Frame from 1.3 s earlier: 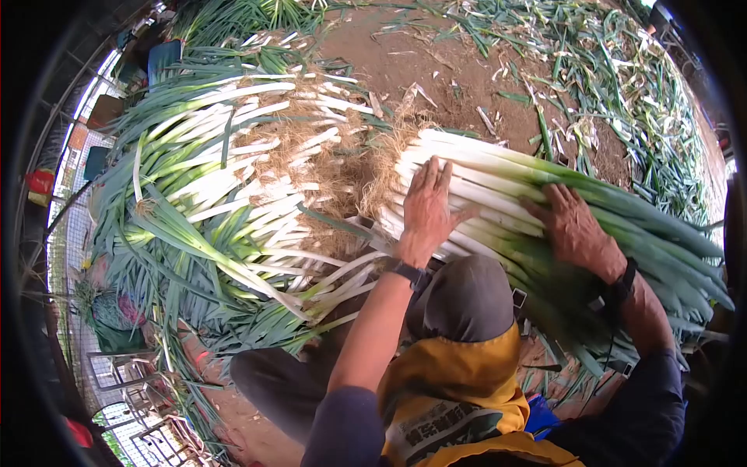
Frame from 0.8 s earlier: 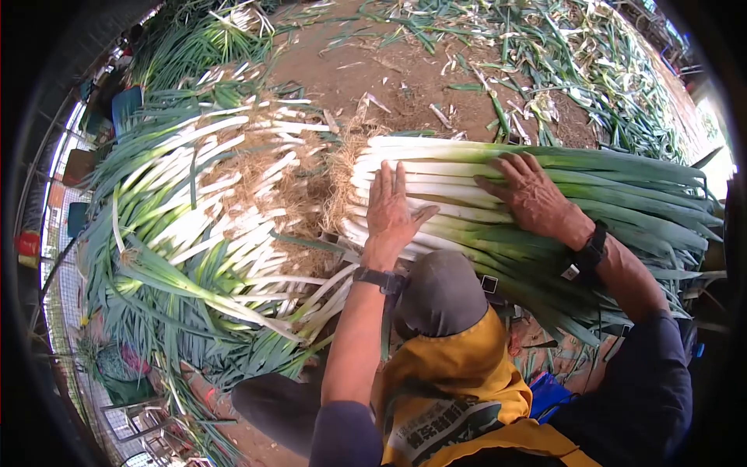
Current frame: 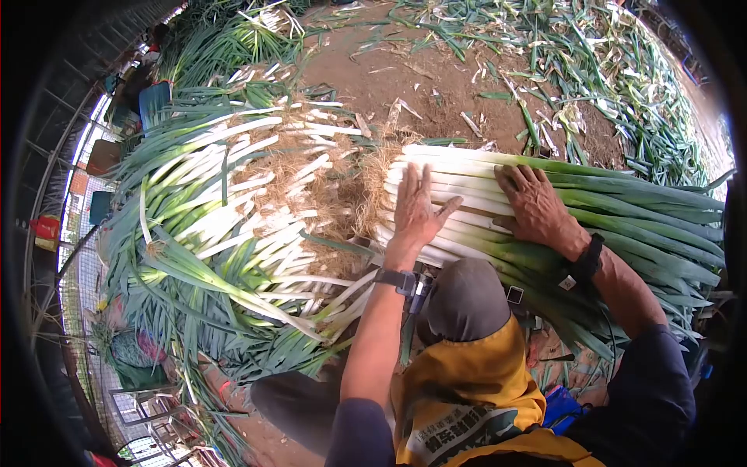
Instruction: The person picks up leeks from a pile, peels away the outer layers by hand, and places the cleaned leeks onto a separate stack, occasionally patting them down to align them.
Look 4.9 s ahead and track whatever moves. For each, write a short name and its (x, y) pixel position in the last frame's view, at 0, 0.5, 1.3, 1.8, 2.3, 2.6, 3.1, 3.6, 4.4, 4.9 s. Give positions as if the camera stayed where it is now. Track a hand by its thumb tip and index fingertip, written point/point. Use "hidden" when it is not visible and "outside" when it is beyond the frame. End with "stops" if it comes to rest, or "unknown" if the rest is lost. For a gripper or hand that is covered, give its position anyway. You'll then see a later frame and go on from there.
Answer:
small bunch of leeks: (226, 291) (226, 291) (226, 291) (226, 291) (226, 291) (226, 291) (226, 291) (226, 291) (202, 289) (217, 306)
left hand: (463, 202)/(423, 165) (460, 196)/(427, 157) (459, 192)/(425, 154) (435, 163)/(411, 141) (431, 164)/(411, 142) (435, 162)/(410, 143) (308, 287)/(311, 283) (191, 356)/(202, 345) (198, 355)/(211, 346) (225, 334)/(242, 326)
right hand: (500, 221)/(502, 168) (442, 160)/(445, 137) (431, 153)/(434, 155) (464, 158)/(467, 137) (555, 210)/(564, 153) (555, 212)/(559, 158) (545, 204)/(527, 171) (290, 329)/(287, 295) (244, 351)/(250, 346) (267, 392)/(270, 389)

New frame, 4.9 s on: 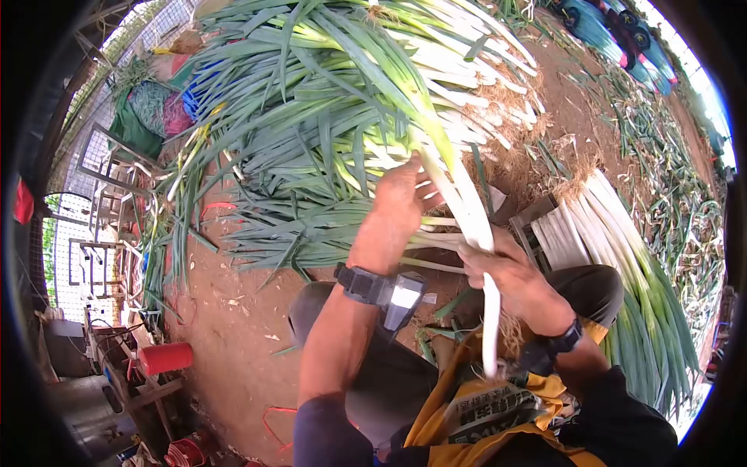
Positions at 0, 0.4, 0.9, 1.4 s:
small bunch of leeks: (426, 119) (506, 202) (517, 213) (400, 164)
left hand: (419, 150)/(424, 160) (467, 173)/(482, 177) (519, 248)/(533, 211) (325, 214)/(407, 158)
right hand: (463, 251)/(469, 250) (580, 375)/(561, 350) (596, 380)/(591, 346) (522, 324)/(535, 275)

